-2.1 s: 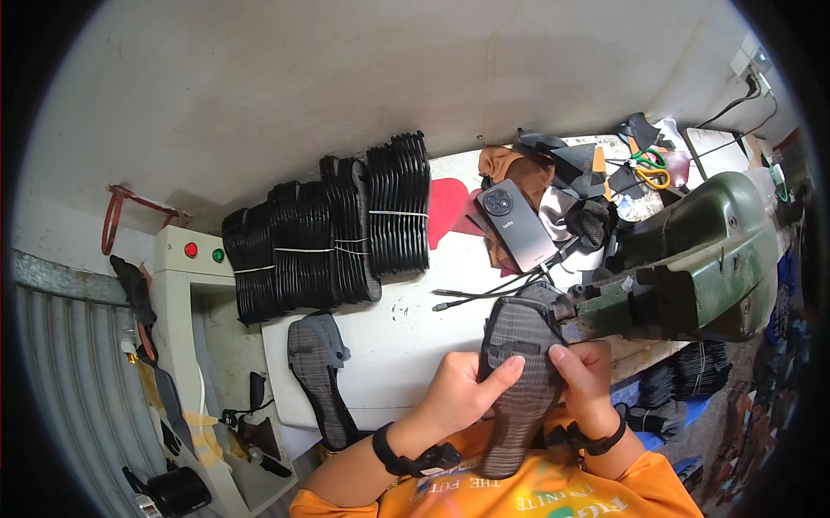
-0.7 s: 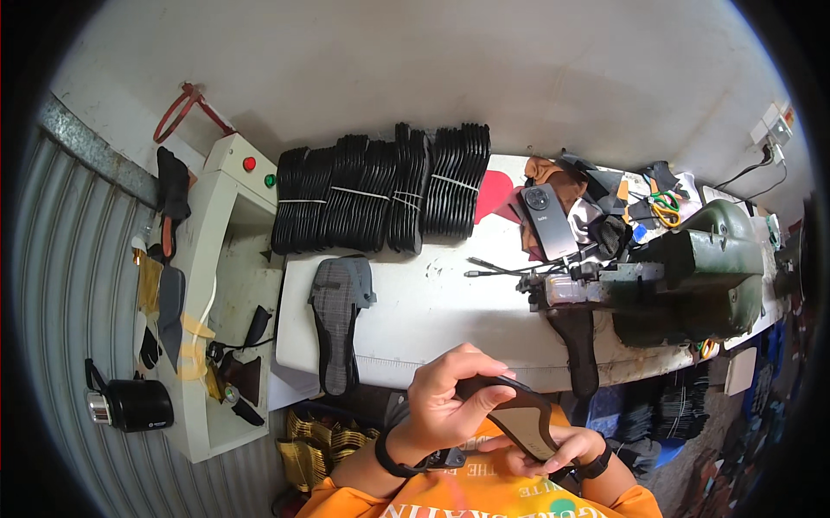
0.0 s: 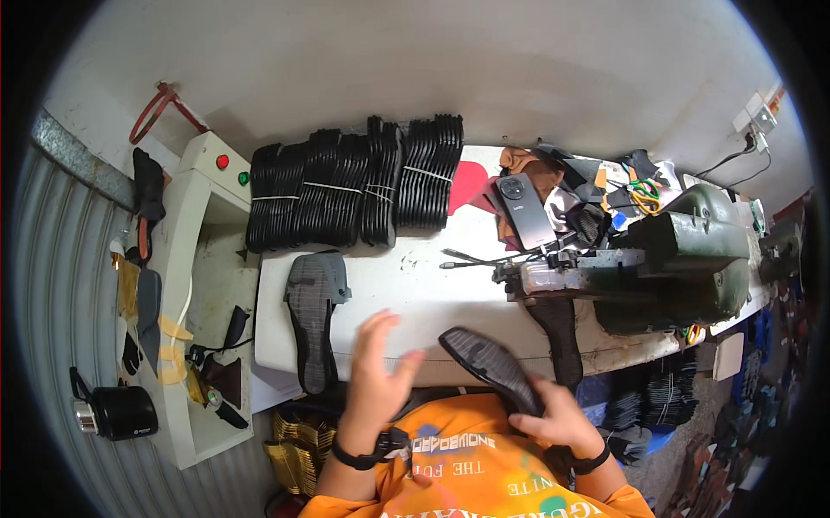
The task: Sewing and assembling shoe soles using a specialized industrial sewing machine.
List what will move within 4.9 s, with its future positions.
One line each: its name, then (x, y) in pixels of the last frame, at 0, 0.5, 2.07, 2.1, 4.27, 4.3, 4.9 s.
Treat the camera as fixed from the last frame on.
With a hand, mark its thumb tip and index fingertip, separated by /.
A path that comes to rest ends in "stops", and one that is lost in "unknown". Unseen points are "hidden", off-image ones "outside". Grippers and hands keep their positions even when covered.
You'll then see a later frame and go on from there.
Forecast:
black insole with grey striped underside: (493, 369) (562, 322) (568, 338) stops
black insole with grey striped underside: (313, 315) (316, 305) (504, 370) (505, 372) (514, 274) (515, 273) (501, 262)
left hand: (413, 350)/(396, 319) (327, 351)/(296, 338) (519, 402)/(520, 382) (520, 402)/(522, 382) (534, 299)/(559, 243) (537, 297)/(558, 243) (526, 269)/(524, 243)
right hand: (515, 420)/(522, 378) (548, 360)/(574, 322) (543, 373)/(518, 347) (542, 376)/(519, 347) (540, 346)/(530, 351) (542, 345)/(532, 350) (537, 313)/(535, 337)

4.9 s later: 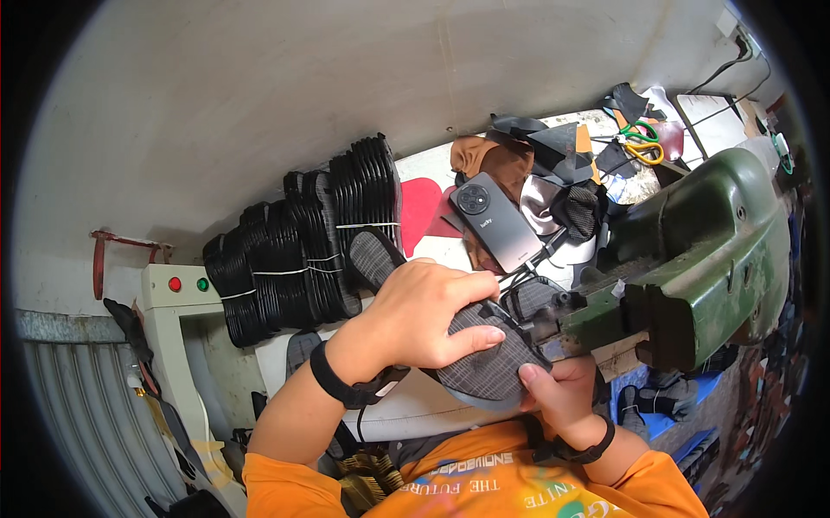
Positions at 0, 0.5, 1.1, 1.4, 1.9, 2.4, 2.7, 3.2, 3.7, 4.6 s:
black insole with grey striped underside: (460, 337) (444, 355) (455, 391) (468, 395) (497, 407) (494, 404) (446, 451) (570, 369) (567, 390) (567, 390)
black insole with grey striped underside: (305, 352) (305, 352) (305, 352) (305, 352) (305, 352) (305, 352) (305, 352) (317, 378) (323, 374) (447, 466)
left hand: (493, 340)/(487, 300) (482, 345)/(456, 322) (482, 353)/(449, 358) (476, 348)/(446, 369) (482, 353)/(492, 379) (474, 334)/(484, 371) (431, 418)/(451, 425) (335, 411)/(299, 411) (339, 410)/(309, 412) outside/(463, 474)
right hand: (523, 369)/(525, 396) (524, 355)/(523, 387) (531, 353)/(530, 383) (530, 348)/(528, 381) (533, 371)/(547, 398) (541, 344)/(552, 378) (491, 489)/(495, 413) (577, 398)/(600, 349) (547, 411)/(554, 387) (480, 487)/(475, 471)

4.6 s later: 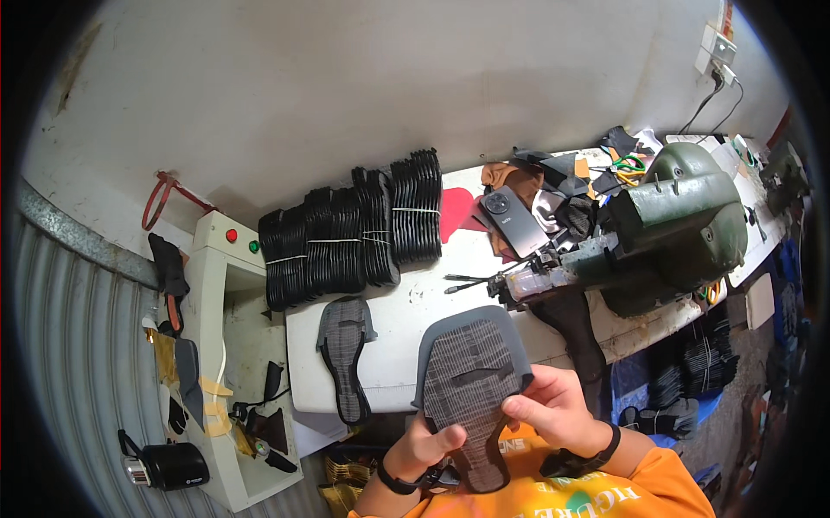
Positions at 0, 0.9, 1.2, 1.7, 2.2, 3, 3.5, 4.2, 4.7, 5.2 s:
black insole with grey striped underside: (472, 392) (488, 395) (492, 387) (492, 388) (491, 400) (497, 393) (499, 382) (481, 357) (506, 361) (519, 375)
left hand: (467, 428)/(489, 387) (492, 428)/(512, 385) (495, 416)/(514, 382) (499, 418)/(517, 382) (496, 433)/(518, 392) (496, 412)/(517, 385) (514, 420)/(522, 392) (494, 382)/(481, 335) (512, 412)/(507, 366) (503, 384)/(492, 373)
right hand: (504, 404)/(498, 391) (540, 384)/(534, 381) (550, 374)/(543, 376) (538, 369)/(539, 360) (547, 378)/(541, 384) (536, 369)/(499, 384) (523, 386)/(514, 352) (490, 411)/(500, 412) (491, 406)/(522, 407) (555, 372)/(546, 347)

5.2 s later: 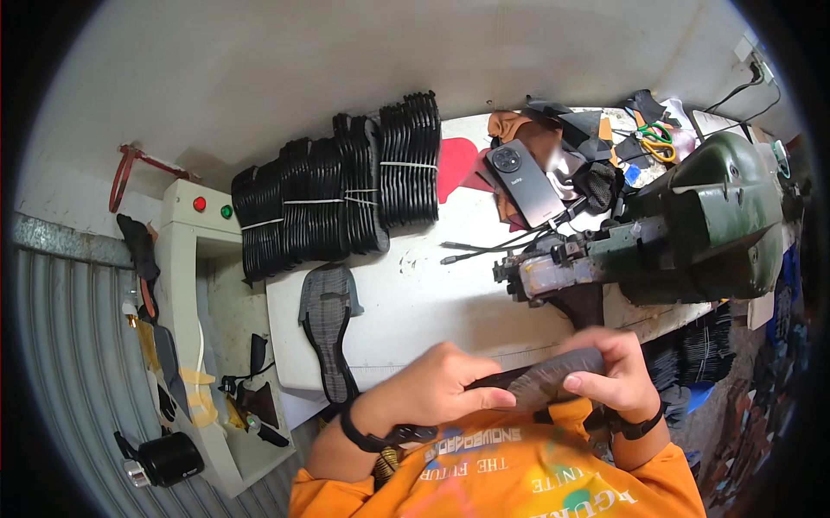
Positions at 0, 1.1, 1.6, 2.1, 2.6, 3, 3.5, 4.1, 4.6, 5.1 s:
black insole with grey striped underside: (525, 385) (522, 265) (505, 250) (492, 269) (500, 280) (520, 323) (534, 309) (506, 355) (472, 407) (581, 319)
left hand: (506, 396)/(494, 377) (541, 289)/(565, 227) (523, 261)/(527, 221) (510, 265)/(491, 241) (494, 272)/(473, 263) (520, 310)/(503, 318) (526, 281)/(528, 292) (497, 368)/(465, 306) (397, 379)/(434, 336) (357, 357)/(309, 347)
right hand: (566, 387)/(558, 352) (553, 346)/(543, 351) (545, 312)/(546, 330) (554, 296)/(554, 329) (551, 287)/(550, 318) (567, 301)/(563, 331) (564, 288)/(567, 326) (528, 405)/(519, 381) (505, 433)/(526, 369) (580, 365)/(595, 322)

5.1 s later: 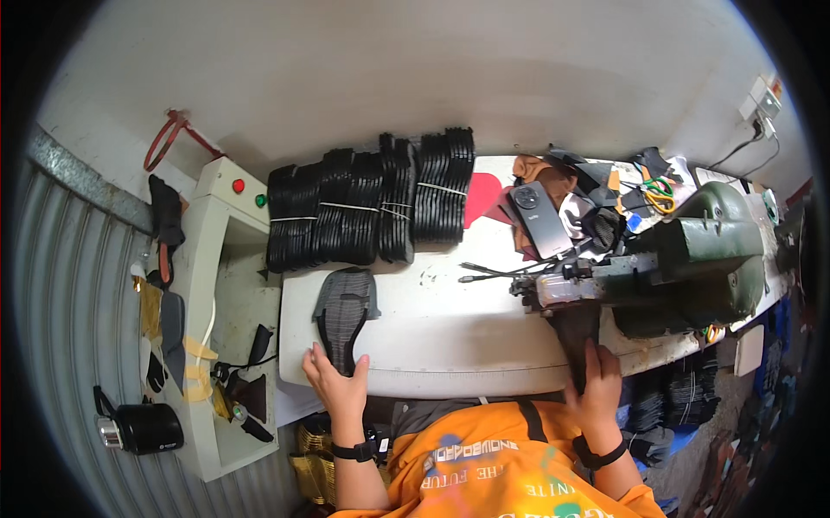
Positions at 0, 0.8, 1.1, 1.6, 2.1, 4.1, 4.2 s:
black insole with grey striped underside: (344, 321) (501, 363) (512, 378) (517, 392) (509, 386) (525, 355) (530, 353)
left hand: (361, 360)/(315, 345) (497, 430)/(499, 395) (502, 399)/(506, 364) (498, 408)/(503, 365) (505, 405)/(510, 375) (505, 361)/(500, 356) (523, 348)/(511, 333)
right hand: (573, 384)/(589, 343) (529, 387)/(507, 347) (521, 396)/(510, 382) (541, 399)/(514, 371) (540, 383)/(527, 371) (583, 351)/(569, 355) (566, 373)/(557, 354)

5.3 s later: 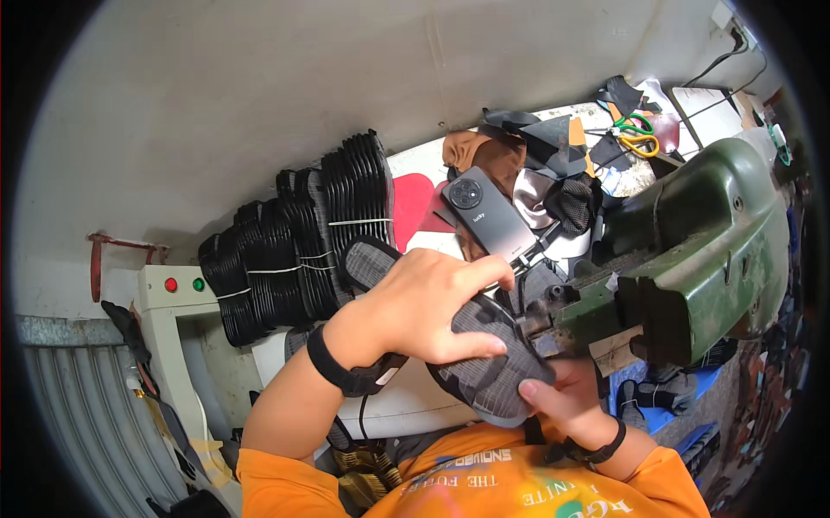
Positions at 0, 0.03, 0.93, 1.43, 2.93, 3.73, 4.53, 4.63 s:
black insole with grey striped underside: (460, 339) (460, 337) (448, 353) (460, 385) (470, 443) (556, 346) (556, 399) (556, 399)
black insole with grey striped underside: (312, 373) (312, 373) (312, 373) (312, 373) (312, 373) (318, 370) (469, 448) (466, 446)
left hand: (491, 348)/(504, 284) (490, 346)/(501, 284) (461, 337)/(437, 318) (466, 363)/(440, 365) (435, 464)/(439, 420) (336, 405)/(314, 410) (476, 495)/(501, 452) (479, 493)/(502, 460)
right hand: (521, 387)/(513, 389) (519, 384)/(513, 388) (519, 353)/(518, 382) (524, 338)/(521, 371) (524, 451)/(496, 439) (556, 392)/(562, 361) (510, 452)/(505, 437) (526, 446)/(520, 433)

